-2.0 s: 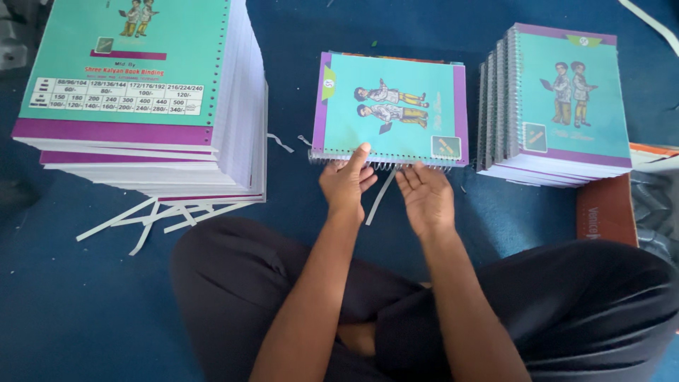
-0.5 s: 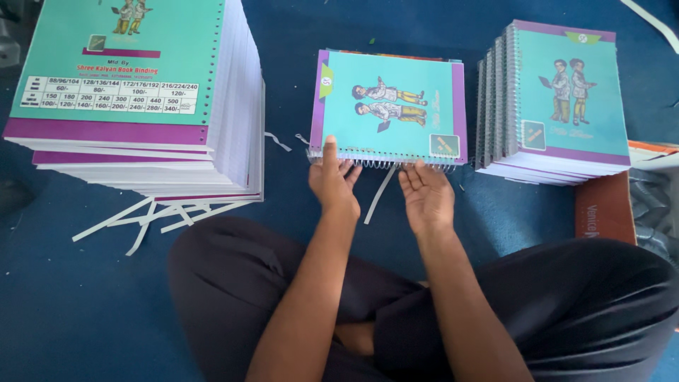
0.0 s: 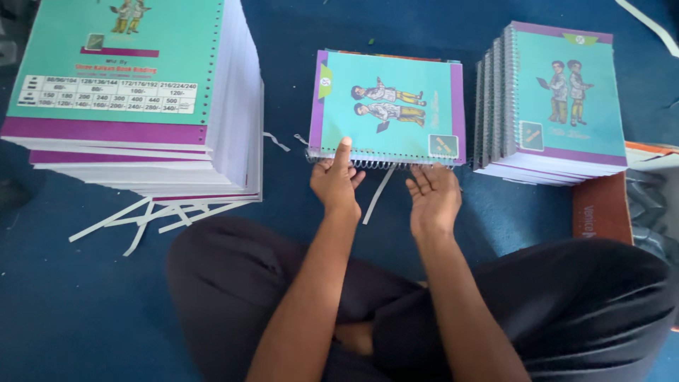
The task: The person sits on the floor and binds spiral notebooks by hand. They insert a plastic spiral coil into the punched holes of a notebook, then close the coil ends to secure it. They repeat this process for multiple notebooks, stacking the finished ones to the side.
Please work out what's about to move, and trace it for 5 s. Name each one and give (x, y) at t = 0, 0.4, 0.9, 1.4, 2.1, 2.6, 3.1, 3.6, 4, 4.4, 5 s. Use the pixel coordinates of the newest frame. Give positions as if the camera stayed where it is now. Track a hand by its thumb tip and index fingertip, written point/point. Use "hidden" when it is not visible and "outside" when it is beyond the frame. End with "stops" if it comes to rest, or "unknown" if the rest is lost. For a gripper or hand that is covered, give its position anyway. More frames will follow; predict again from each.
left hand: (347, 141)/(341, 156) (345, 141)/(341, 152) (343, 141)/(343, 147) (345, 149)/(342, 143) (353, 151)/(347, 148) (360, 148)/(357, 152) (362, 149)/(365, 154) (334, 144)/(338, 159) (326, 150)/(334, 152) (329, 144)/(334, 151) (331, 138)/(336, 161)
right hand: (442, 164)/(434, 160) (448, 170)/(444, 169) (456, 160)/(444, 159) (458, 145)/(440, 167) (439, 151)/(426, 164) (421, 153)/(417, 162) (405, 160)/(406, 159) (403, 161)/(405, 156) (411, 151)/(405, 165) (398, 161)/(401, 159) (418, 161)/(412, 158)

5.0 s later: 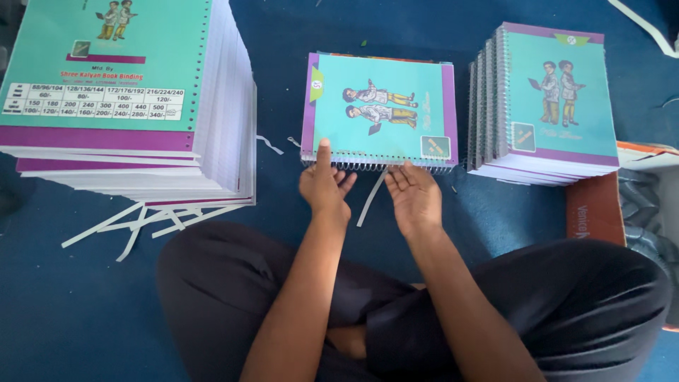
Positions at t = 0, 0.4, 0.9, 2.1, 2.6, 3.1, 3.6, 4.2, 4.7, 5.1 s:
left hand: (324, 139)/(330, 162) (378, 156)/(371, 158) (371, 154)/(365, 161) (322, 158)/(319, 149) (321, 146)/(331, 156) (332, 143)/(336, 161) (350, 145)/(348, 157) (335, 142)/(338, 154) (335, 145)/(326, 144) (331, 145)/(301, 113)
right hand: (412, 161)/(406, 159) (422, 158)/(416, 165) (446, 174)/(445, 170) (459, 149)/(437, 169) (458, 149)/(438, 164) (412, 161)/(412, 162) (404, 157)/(405, 155) (421, 159)/(410, 157) (457, 156)/(459, 152) (454, 165)/(462, 133)

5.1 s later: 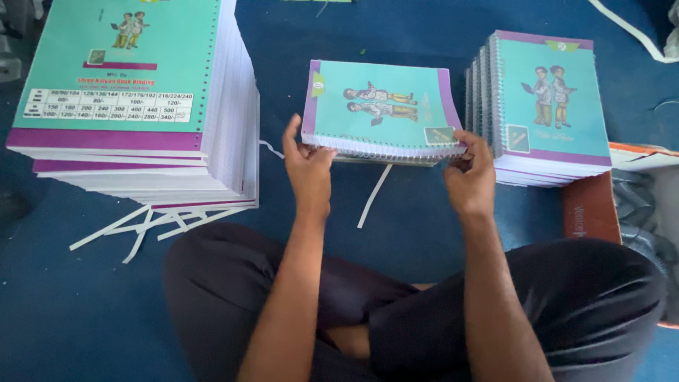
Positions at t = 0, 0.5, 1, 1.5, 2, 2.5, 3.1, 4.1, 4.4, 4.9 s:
teal and purple spiral notebook: (382, 108) (396, 112) (397, 149) (392, 162) (393, 162) (381, 157) (380, 163) stops
left hand: (331, 149)/(303, 119) (325, 134)/(309, 111) (324, 131)/(309, 115) (341, 161)/(323, 138) (337, 147)/(318, 108) (474, 155)/(472, 141) (467, 152)/(470, 139) (470, 151)/(479, 138) (473, 148)/(480, 135) (474, 150)/(486, 131)
right hand: (451, 168)/(458, 138) (477, 129)/(491, 109) (478, 134)/(489, 117) (442, 167)/(457, 145) (445, 169)/(450, 150) (446, 164)/(449, 150) (481, 151)/(473, 146) (481, 149)/(473, 150) (487, 145)/(477, 143) (489, 145)/(480, 141)

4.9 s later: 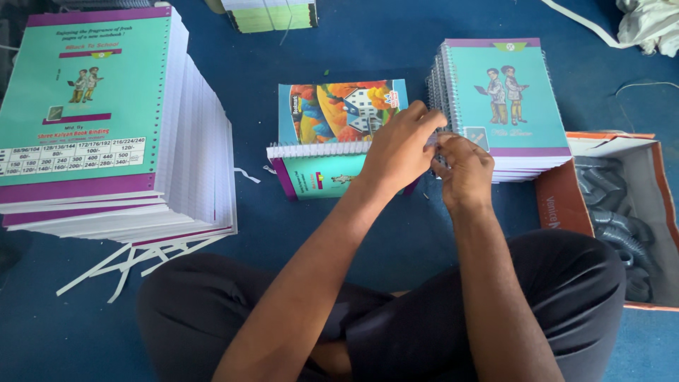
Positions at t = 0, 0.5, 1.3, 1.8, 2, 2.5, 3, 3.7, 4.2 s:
teal and purple spiral notebook: (346, 170) (346, 169) (346, 167) (346, 167) (346, 167) (347, 166) (344, 165) (364, 162) (378, 142)
left hand: (432, 144)/(438, 125) (435, 142)/(437, 137) (434, 139)/(438, 122) (435, 135)/(434, 136) (434, 138)/(434, 131) (434, 146)/(434, 130) (427, 150)/(435, 107) (373, 146)/(374, 131) (385, 99)/(393, 47)
right hand: (448, 138)/(441, 135) (451, 136)/(444, 131) (453, 129)/(444, 134) (452, 130)/(450, 131) (454, 129)/(446, 131) (454, 134)/(449, 137) (452, 135)/(427, 116) (411, 152)/(421, 137) (416, 144)/(433, 139)

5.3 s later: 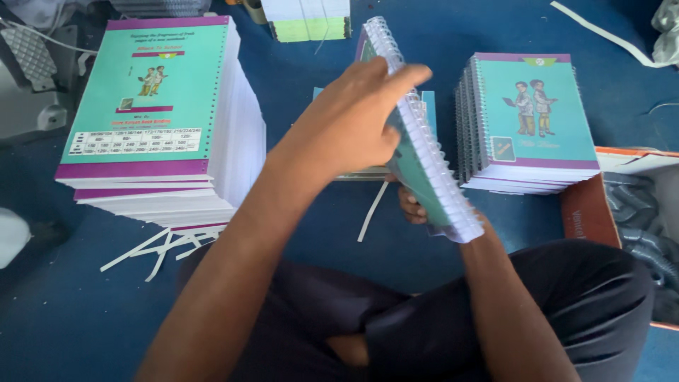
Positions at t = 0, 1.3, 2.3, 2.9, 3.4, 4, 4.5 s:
teal and purple spiral notebook: (416, 143) (367, 183) (373, 174) (365, 171) (364, 174) stops
left hand: (389, 122)/(419, 73) (355, 179)/(349, 161) (400, 158)/(399, 141) (447, 162)/(456, 133) (442, 156)/(447, 135) (446, 163)/(445, 152) (450, 162)/(446, 150)
right hand: (417, 175)/(390, 181) (424, 185)/(426, 159) (425, 176)/(426, 161) (427, 179)/(427, 161) (458, 160)/(447, 159) (459, 160)/(451, 159) (459, 161)/(452, 163)

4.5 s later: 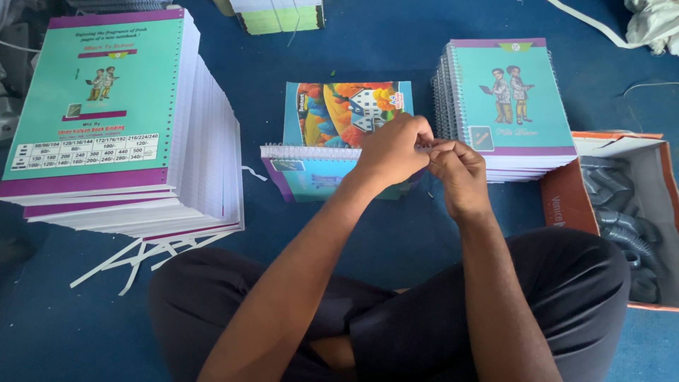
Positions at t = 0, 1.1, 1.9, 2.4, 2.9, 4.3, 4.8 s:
teal and purple spiral notebook: (342, 172) (342, 167) (342, 165) (341, 166) (343, 170) (354, 164) (341, 166)
left hand: (430, 153)/(426, 140) (425, 152)/(438, 134) (422, 152)/(429, 136) (422, 153)/(421, 138) (421, 159)/(423, 114) (298, 170)/(286, 150) (297, 170)/(288, 151)
right hand: (440, 151)/(433, 153) (444, 138)/(436, 140) (446, 137)/(435, 136) (440, 137)/(440, 140) (414, 173)/(409, 139) (405, 164)/(411, 145) (361, 158)/(356, 127)

